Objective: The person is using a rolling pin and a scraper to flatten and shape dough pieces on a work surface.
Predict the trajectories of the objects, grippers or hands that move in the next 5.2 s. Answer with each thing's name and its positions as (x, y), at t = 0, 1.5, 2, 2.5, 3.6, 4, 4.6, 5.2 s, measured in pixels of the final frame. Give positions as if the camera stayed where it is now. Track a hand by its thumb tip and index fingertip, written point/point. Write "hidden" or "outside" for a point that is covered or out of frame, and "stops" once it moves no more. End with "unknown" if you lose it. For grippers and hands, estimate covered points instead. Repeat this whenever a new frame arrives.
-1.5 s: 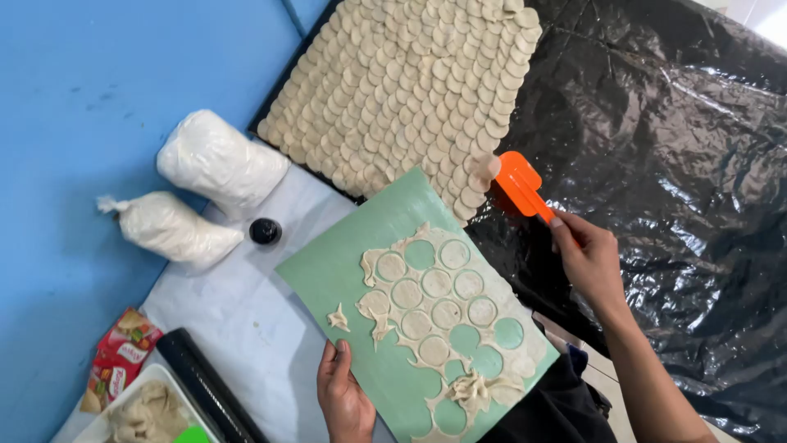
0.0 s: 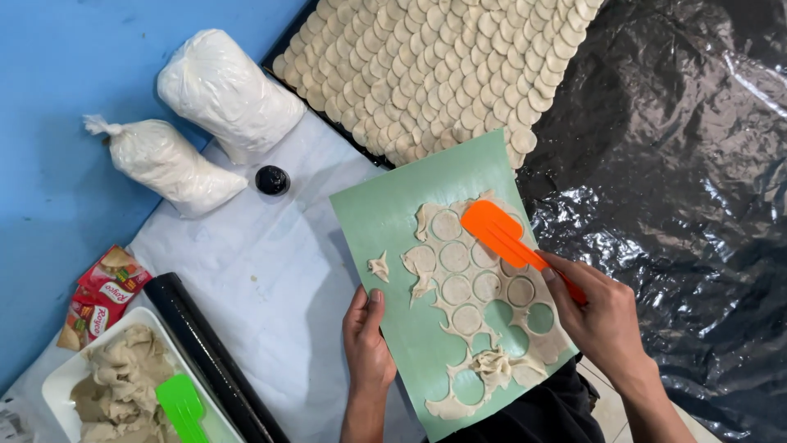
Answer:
orange spatula: (509, 242) (578, 159) (582, 152) (513, 227) (446, 305) (452, 278) (482, 267) (477, 268)
round dough disc: (446, 225) (541, 128) (527, 132) stops
small crumpled dough scrap: (421, 287) (420, 287) (422, 284) (419, 286) (398, 282) (400, 284) (395, 298) (398, 298)
right hand: (547, 274)/(544, 254) (603, 193)/(595, 181) (607, 188)/(609, 166) (556, 261)/(552, 239) (515, 335)/(489, 309) (510, 312)/(492, 283) (533, 289)/(524, 270) (521, 292)/(514, 272)

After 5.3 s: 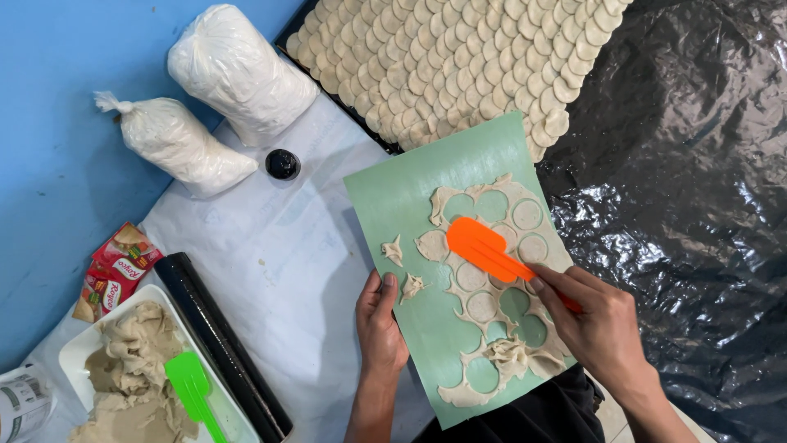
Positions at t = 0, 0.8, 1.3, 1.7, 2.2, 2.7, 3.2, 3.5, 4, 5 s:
green plastic sheet: (462, 266) (469, 268) (470, 265) (472, 267) (468, 266) (465, 266) (471, 267) (476, 265) (483, 264) (485, 261)
orange spatula: (494, 256) (575, 186) (608, 128) (634, 138) (531, 240) (527, 241) (524, 245) (520, 252) (634, 152) (645, 137)
round dough disc: (433, 245) (526, 155) (569, 95) (567, 106) (567, 106) (567, 106) (567, 106) (567, 106) (567, 106) hidden
round dough disc: hidden (469, 240) (469, 239) (472, 240) (468, 237) (463, 237) (468, 237) (470, 239) (604, 111) (601, 86)
round dough disc: (528, 215) (528, 212) (530, 213) (533, 212) (528, 206) (524, 207) (530, 208) (536, 209) (546, 212) (550, 208)
round dough disc: (504, 235) (502, 237) (503, 237) (505, 237) hidden hidden hidden hidden (517, 237) (521, 232)
round dough disc: (532, 249) (534, 247) (535, 246) (537, 246) hidden hidden hidden hidden (551, 247) (554, 242)
round dough disc: hidden (541, 278) (541, 278) (543, 278) (538, 275) (535, 276) (543, 278) (548, 278) (556, 278) (559, 275)
round dough disc: hidden (503, 271) (502, 271) (506, 270) (502, 268) (498, 268) (505, 270) (508, 273) (516, 270) (520, 267)
round dough disc: (482, 306) (482, 304) (481, 303) (484, 304) (479, 302) (476, 303) (481, 304) (486, 302) (493, 302) (496, 298)
round dough disc: (471, 277) (471, 273) (470, 273) (472, 273) (468, 271) (465, 271) (470, 272) (474, 273) (482, 272) (485, 269)
small crumpled dough scrap: (412, 285) (411, 284) (411, 283) (412, 281) (409, 282) (404, 283) (409, 282) (414, 282) (421, 278) (424, 275)
left hand: (389, 277)/(401, 265) (391, 273)/(401, 256) (390, 273)/(401, 254) (392, 270)/(405, 255) (388, 269)/(400, 252) (384, 272)/(395, 254) (389, 272)/(399, 258) (394, 271)/(405, 258) (402, 268)/(413, 247) (405, 263)/(416, 247)
right hand: (537, 285)/(533, 262) (617, 221)/(604, 210) (640, 162)/(635, 151) (657, 189)/(664, 162) (576, 273)/(573, 248) (580, 274)/(574, 247) (572, 274)/(568, 255) (571, 278)/(558, 267) (662, 194)/(651, 184) (669, 190)/(677, 167)

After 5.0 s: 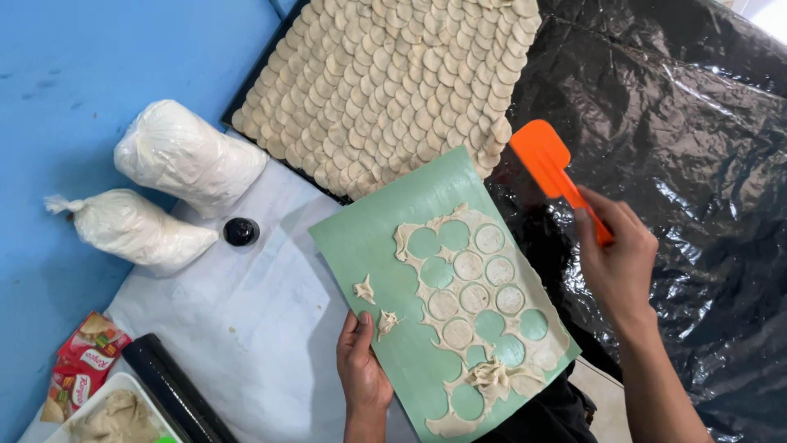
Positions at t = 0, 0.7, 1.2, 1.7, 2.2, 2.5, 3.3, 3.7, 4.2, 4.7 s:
green plastic sheet: (441, 298) (426, 295) (429, 294) (429, 297) (432, 297) (434, 297) (431, 297) (412, 293) (410, 295) (421, 297)
orange spatula: (551, 167) (530, 242) (523, 235) (515, 239) (517, 240) (554, 159) (562, 139) (492, 258) (485, 264) (485, 255)
round dough disc: (489, 239) (469, 229) (472, 229) (470, 233) (473, 231) (513, 134) (507, 125) stops
round dough disc: (469, 265) (450, 258) (452, 259) (452, 262) (454, 262) (457, 264) (456, 264) (434, 260) (431, 261) (435, 252)
round dough disc: (499, 269) (482, 261) (484, 263) (484, 265) (487, 266) (490, 268) (488, 267) (463, 265) hidden hidden
round dough disc: (509, 299) (496, 291) (498, 292) (497, 296) (499, 295) (501, 298) (499, 296) (481, 289) (478, 292) (485, 292)
round dough disc: (473, 298) (459, 291) (460, 292) (460, 295) (461, 296) (464, 298) (462, 297) (444, 292) (442, 294) (451, 294)
round dough disc: (457, 332) (444, 327) (445, 330) (444, 333) (447, 331) (448, 333) (447, 333) (431, 329) (430, 332) (439, 331)
round dough disc: (443, 305) (426, 300) (428, 301) (428, 304) (431, 304) (433, 306) (431, 305) (413, 302) (412, 305) (420, 304)
small crumpled dough scrap: (386, 322) (370, 321) (371, 323) (372, 325) (374, 324) (377, 326) (374, 326) (356, 328) (356, 332) (366, 328)
left hand: (365, 314)/(375, 295) (347, 315)/(356, 292) (349, 315)/(357, 293) (348, 318)/(359, 295) (354, 317)/(361, 295) (354, 318)/(362, 296) (352, 319)/(361, 295) (335, 322)/(343, 299) (334, 325)/(342, 302) (345, 323)/(351, 299)
right hand: (580, 210)/(582, 189) (569, 275)/(569, 258) (560, 266)/(561, 250) (556, 269)/(556, 252) (561, 264)/(549, 258) (583, 191)/(578, 184) (590, 189)/(589, 161) (539, 288)/(534, 270) (530, 289)/(521, 271) (531, 276)/(518, 268)

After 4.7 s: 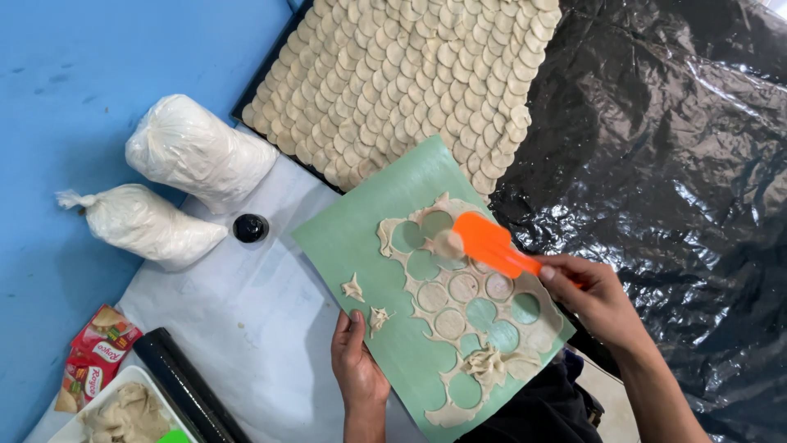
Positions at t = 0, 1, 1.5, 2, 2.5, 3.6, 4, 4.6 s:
green plastic sheet: (433, 289) (454, 292) (461, 261) (468, 255) (469, 259) stops
orange spatula: (498, 249) (577, 125) (580, 189) (563, 198) (571, 202) (566, 228) (553, 224) (579, 176)
round dough disc: (449, 244) (545, 100) stops
round dough disc: hidden (508, 262) (507, 214) (516, 213) (517, 213) (510, 209) (513, 207) (540, 150)
round dough disc: (498, 285) (520, 291) (525, 239) (536, 236) (538, 232) (532, 230) stops
round dough disc: (464, 287) (483, 290) (492, 247) (502, 247) (508, 248) (503, 245) stops
round dough disc: (450, 324) (467, 325) (488, 285) (498, 285) (511, 287) (509, 281) stops
round dough disc: (432, 297) (451, 298) (464, 261) (475, 264) (486, 272) (481, 267) stops
small crumpled dough scrap: (378, 319) (395, 316) (418, 298) (441, 309) (458, 323) (457, 315) stops
left hand: (357, 313)/(363, 290) (374, 309)/(382, 287) (410, 304)/(401, 276) (421, 316)/(428, 301) (442, 322)/(448, 307) (443, 316)/(449, 310) (443, 316)/(447, 308) (439, 314)/(441, 306)
right hand: (545, 271)/(531, 263) (603, 164)/(604, 142) (614, 234)/(614, 212) (602, 242)/(598, 220) (614, 248)/(610, 221) (609, 260)/(603, 242) (597, 254)/(588, 239) (620, 216)/(606, 205)

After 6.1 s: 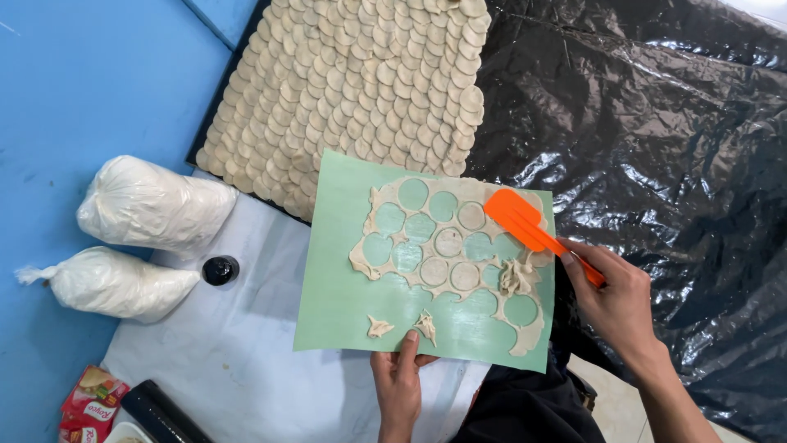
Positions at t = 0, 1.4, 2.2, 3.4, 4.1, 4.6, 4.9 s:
orange spatula: (526, 226) (529, 108) (503, 246) (514, 193) (529, 92) (492, 233) (507, 264)
round dough disc: (471, 215) (488, 88) (477, 94) (477, 94) hidden hidden hidden
round dough disc: (449, 241) (453, 248) (445, 248) (469, 183) (491, 77) (476, 86) (476, 86)
right hand: (567, 257)/(565, 238) (559, 136)/(554, 123) (555, 263)/(548, 245) (553, 222)/(541, 215) (560, 120)/(559, 107) (547, 244)/(543, 228) (557, 274)/(550, 256)

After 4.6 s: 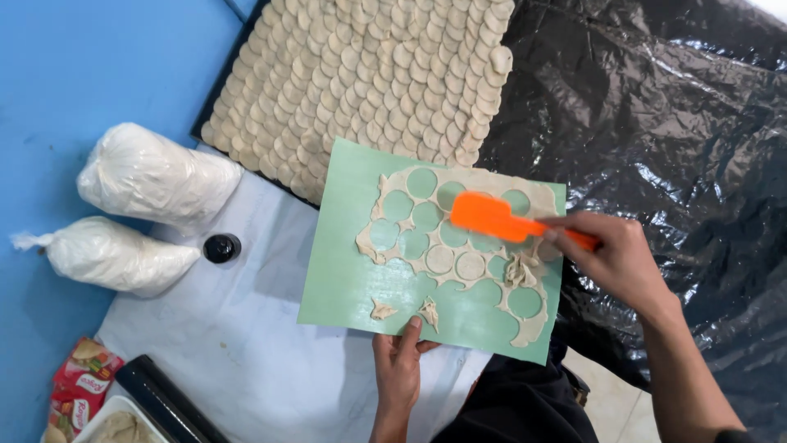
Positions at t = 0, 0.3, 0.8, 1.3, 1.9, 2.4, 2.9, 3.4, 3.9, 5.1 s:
orange spatula: (500, 220) (514, 252) (510, 249) (507, 258) (519, 230) (546, 74) (558, 62) (490, 243) (490, 245) (559, 41)
round dough disc: (470, 266) (466, 269) (464, 269) (464, 271) (474, 239) (507, 56) (506, 50) (506, 50) (506, 50) hidden
round dough disc: (440, 258) (436, 263) (434, 263) (435, 264) (435, 265) (440, 261) (441, 262) (439, 259) (438, 261) (516, 21)
right hand: (557, 233)/(553, 218) (564, 265)/(559, 246) (560, 261)/(551, 244) (556, 267)/(548, 252) (569, 243)/(558, 239) (582, 104)/(572, 100) (588, 101)/(591, 83) (542, 253)/(534, 238) (539, 253)/(530, 239) (590, 73)/(580, 67)

